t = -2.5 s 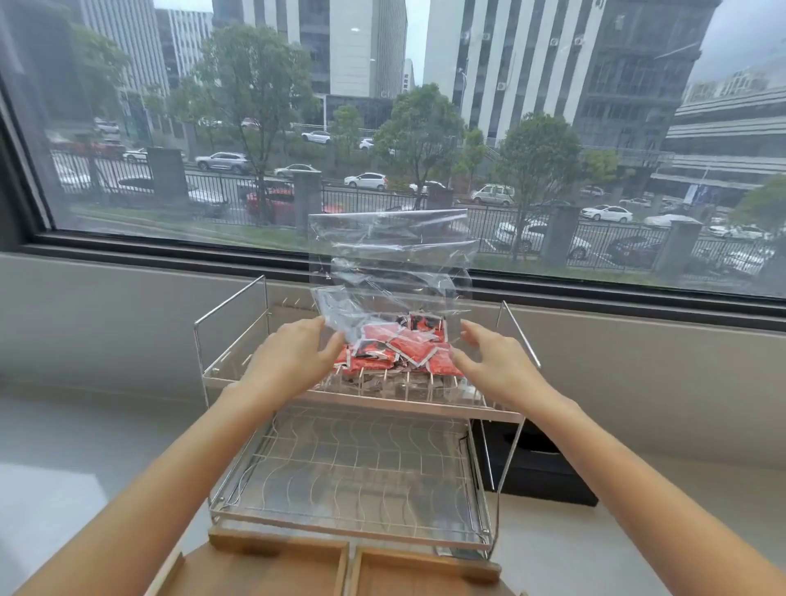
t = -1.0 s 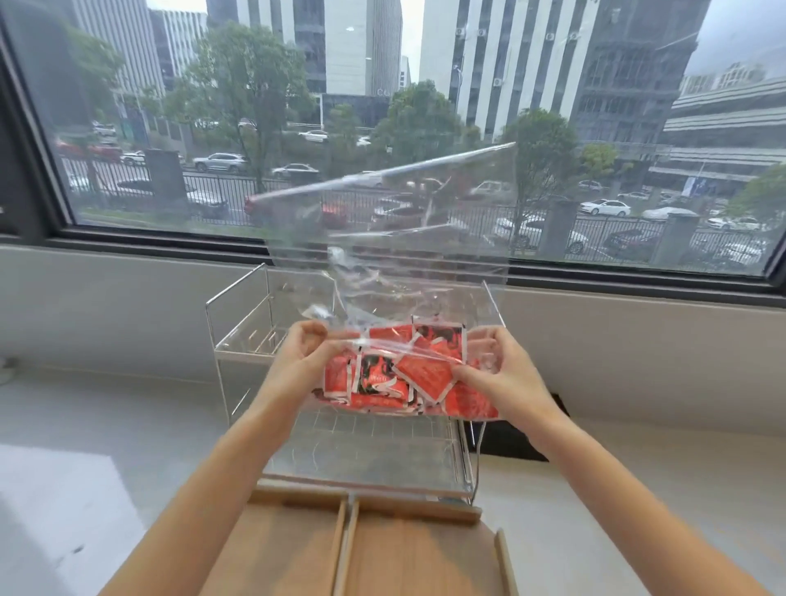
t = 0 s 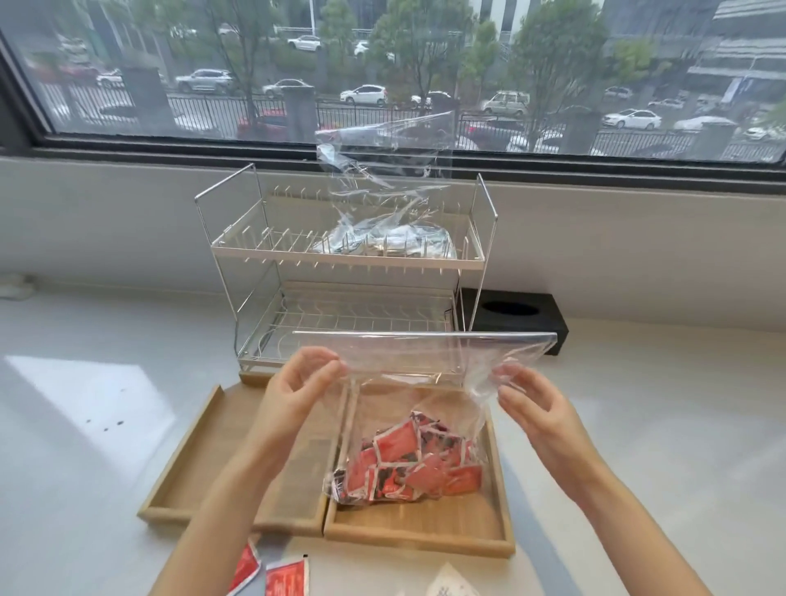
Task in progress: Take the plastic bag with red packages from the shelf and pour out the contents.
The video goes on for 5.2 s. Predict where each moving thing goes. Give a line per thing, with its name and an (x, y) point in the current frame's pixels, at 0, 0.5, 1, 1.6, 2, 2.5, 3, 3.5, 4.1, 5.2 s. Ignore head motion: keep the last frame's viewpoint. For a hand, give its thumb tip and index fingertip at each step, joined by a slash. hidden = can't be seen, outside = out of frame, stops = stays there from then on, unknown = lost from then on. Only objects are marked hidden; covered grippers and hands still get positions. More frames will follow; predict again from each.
clear plastic bag for red packets: (411, 418) (411, 422) (407, 437) (413, 445) (408, 432) (409, 411) (410, 409) (410, 395) (389, 397) (421, 422)
bunch of red packets: (409, 465) (408, 461) (406, 466) (408, 468) (405, 485) (407, 482) (410, 481) (411, 479) (406, 472) (434, 490)
left hand: (354, 370)/(343, 361) (354, 386)/(370, 363) (361, 396)/(360, 372) (376, 409)/(382, 402) (364, 405)/(364, 401) (361, 387)/(365, 390) (353, 387)/(359, 389) (344, 373)/(349, 375) (367, 417)/(331, 367) (372, 517)/(362, 463)
right hand: (503, 395)/(493, 367) (457, 273)/(435, 287) (365, 399)/(382, 421) (392, 374)/(389, 387) (400, 313)/(394, 313) (439, 284)/(413, 304) (466, 330)/(460, 342) (492, 263)/(491, 267) (455, 466)/(454, 425) (497, 511)/(501, 475)

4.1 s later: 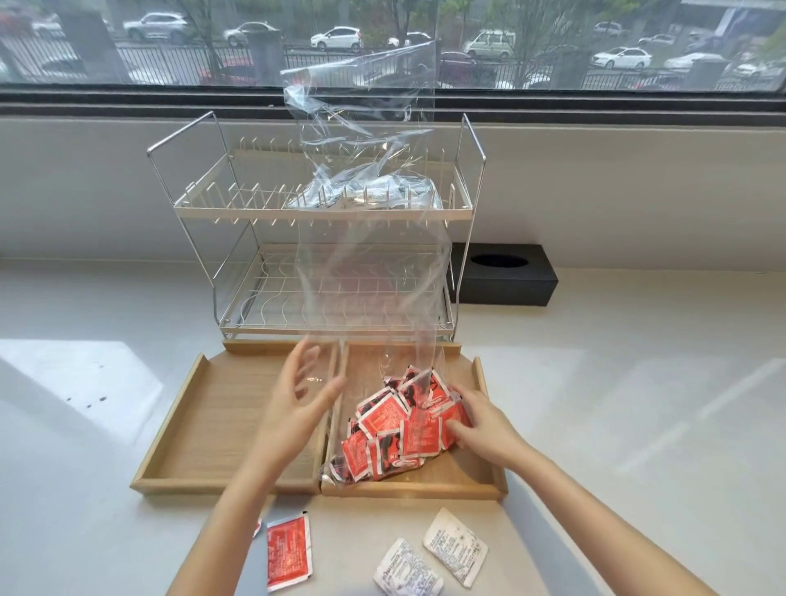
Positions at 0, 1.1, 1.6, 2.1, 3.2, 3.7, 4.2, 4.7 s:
clear plastic bag for red packets: (378, 356) (413, 379) (414, 402) (423, 405) (411, 229) (393, 197) (389, 396) (386, 404)
bunch of red packets: (399, 428) (427, 440) (418, 442) (421, 424) (412, 421) stops
left hand: (356, 378)/(316, 330) (367, 473)/(355, 423) (330, 446)/(338, 444) (314, 387)/(326, 392) (240, 127)/(270, 152) (243, 198)/(252, 194) (309, 463)/(313, 446) (320, 474)/(312, 453)
right hand: (447, 419)/(445, 380) (489, 459)/(493, 424) (512, 440)/(501, 437) (532, 361)/(523, 364) (578, 100)/(566, 113) (545, 166)/(531, 170) (478, 446)/(477, 427) (476, 457)/(476, 428)

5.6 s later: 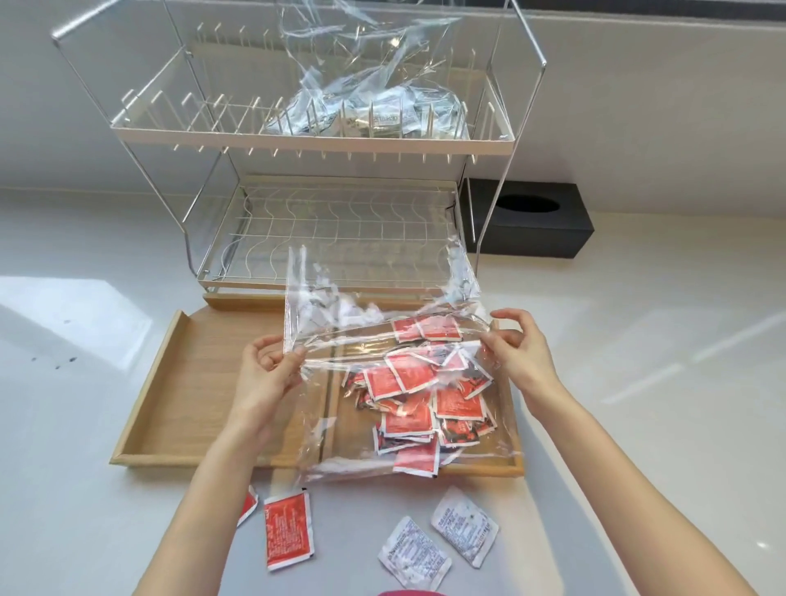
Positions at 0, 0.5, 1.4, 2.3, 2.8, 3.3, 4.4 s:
clear plastic bag for red packets: (387, 362) (411, 411) (574, 386) (572, 298) (550, 313) (550, 309) (558, 302)
left hand: (302, 346)/(284, 336) (301, 368)/(310, 341) (418, 311)/(424, 301) (545, 283)/(507, 233) (538, 284)/(518, 259) (532, 289)/(512, 263) (548, 308)/(523, 263)
right hand: (483, 330)/(490, 315) (513, 347)/(503, 322) (714, 291)/(745, 289) (622, 269)/(648, 239) (573, 295)/(574, 264) (575, 292)/(570, 264) (561, 312)/(574, 258)

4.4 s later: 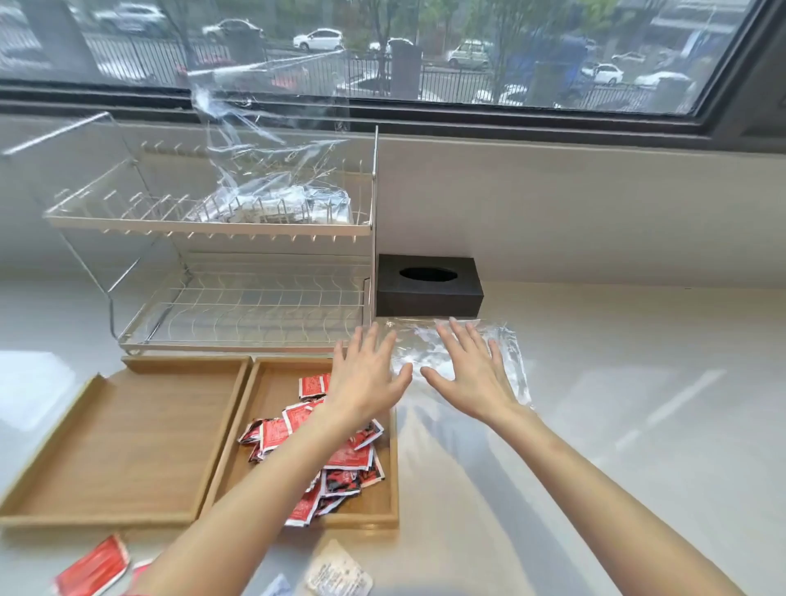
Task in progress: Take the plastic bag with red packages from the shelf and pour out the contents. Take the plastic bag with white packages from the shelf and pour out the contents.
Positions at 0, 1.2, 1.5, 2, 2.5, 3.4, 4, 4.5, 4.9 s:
clear plastic bag for white packets: (273, 147) (273, 147) (269, 156) (285, 163) (262, 104) (195, 309) (181, 357) (155, 365) (153, 374)
bunch of white packets: (273, 206) (273, 206) (276, 211) (292, 220) (264, 176) (203, 386) (192, 414) (167, 416) (168, 419)
left hand: (409, 358)/(394, 320) (168, 118)/(164, 98) (211, 142)/(201, 144) (238, 170)/(233, 182) (190, 112)/(189, 111) (87, 336)/(70, 314) (62, 335)/(63, 321) (32, 329)/(45, 319) (33, 312)/(29, 319)
right hand: (423, 361)/(436, 316) (290, 132)/(310, 116) (310, 156)/(337, 153) (323, 178)/(356, 168) (322, 126)/(324, 119) (272, 343)/(248, 340) (255, 291)/(235, 281) (101, 178)/(108, 198) (36, 290)/(84, 330)

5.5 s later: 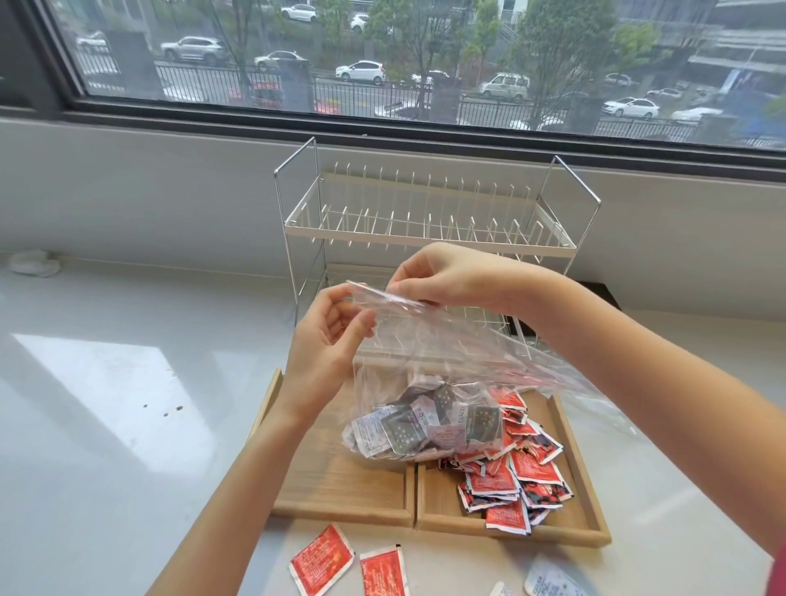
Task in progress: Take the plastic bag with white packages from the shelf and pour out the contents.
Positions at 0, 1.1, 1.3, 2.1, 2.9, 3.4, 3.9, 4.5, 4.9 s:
clear plastic bag for white packets: (430, 379) (424, 355) (424, 357) (429, 349) (417, 341) (405, 340) (381, 348) (373, 354) (356, 407)
bunch of white packets: (425, 420) (424, 429) (423, 429) (429, 420) (415, 428) (411, 421) (397, 424) (380, 429) (366, 463)
left hand: (371, 315)/(367, 293) (337, 307)/(338, 305) (341, 309)/(342, 310) (332, 309)/(335, 307) (326, 303)/(328, 302) (304, 300)/(306, 288) (369, 462)/(346, 421) (324, 443)/(322, 425) (288, 520)/(289, 476)
right hand: (386, 274)/(391, 296) (465, 227)/(454, 239) (486, 258)/(469, 295) (503, 252)/(487, 257) (523, 198)/(519, 218) (510, 308)/(503, 302) (447, 410)/(454, 374) (431, 435)/(434, 396) (438, 497)/(434, 443)

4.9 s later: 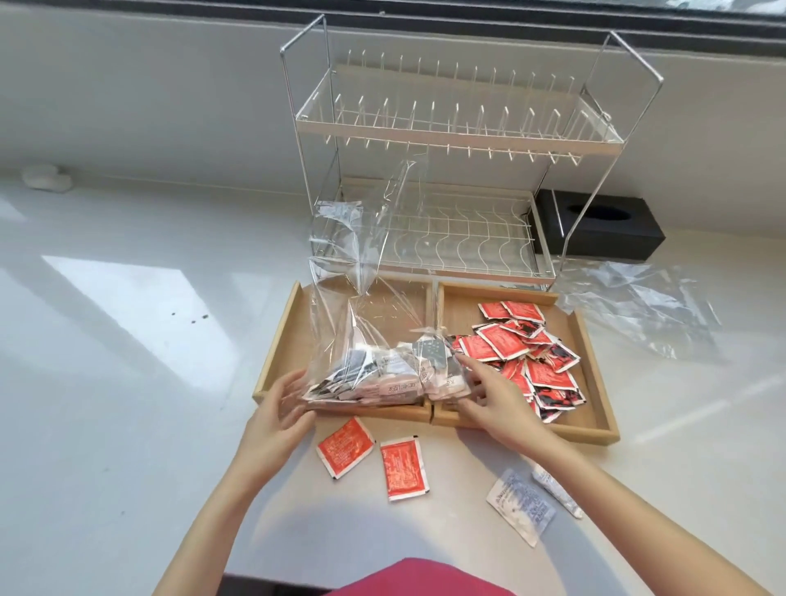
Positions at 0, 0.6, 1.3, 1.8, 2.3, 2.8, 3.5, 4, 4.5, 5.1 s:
clear plastic bag for white packets: (375, 313) (376, 320) (374, 222) (414, 148) (472, 196) (439, 317) (436, 315) (436, 324) (497, 297) (730, 319)
bunch of white packets: (384, 372) (372, 332) (367, 314) (364, 333) stops
left hand: (313, 410)/(312, 373) (272, 324)/(284, 316) (214, 114)/(235, 119) outside (344, 234)/(355, 225) (370, 391)/(365, 381) (363, 281)/(354, 265) (348, 268)/(358, 255) (392, 252)/(400, 241) (596, 242)/(639, 243)
right hand: (453, 397)/(451, 351) (498, 287)/(484, 285) (541, 84)/(512, 100) outside (632, 211)/(607, 205) (529, 398)/(516, 393) (512, 291)/(514, 278) (523, 282)/(521, 261) (621, 273)/(616, 268) outside

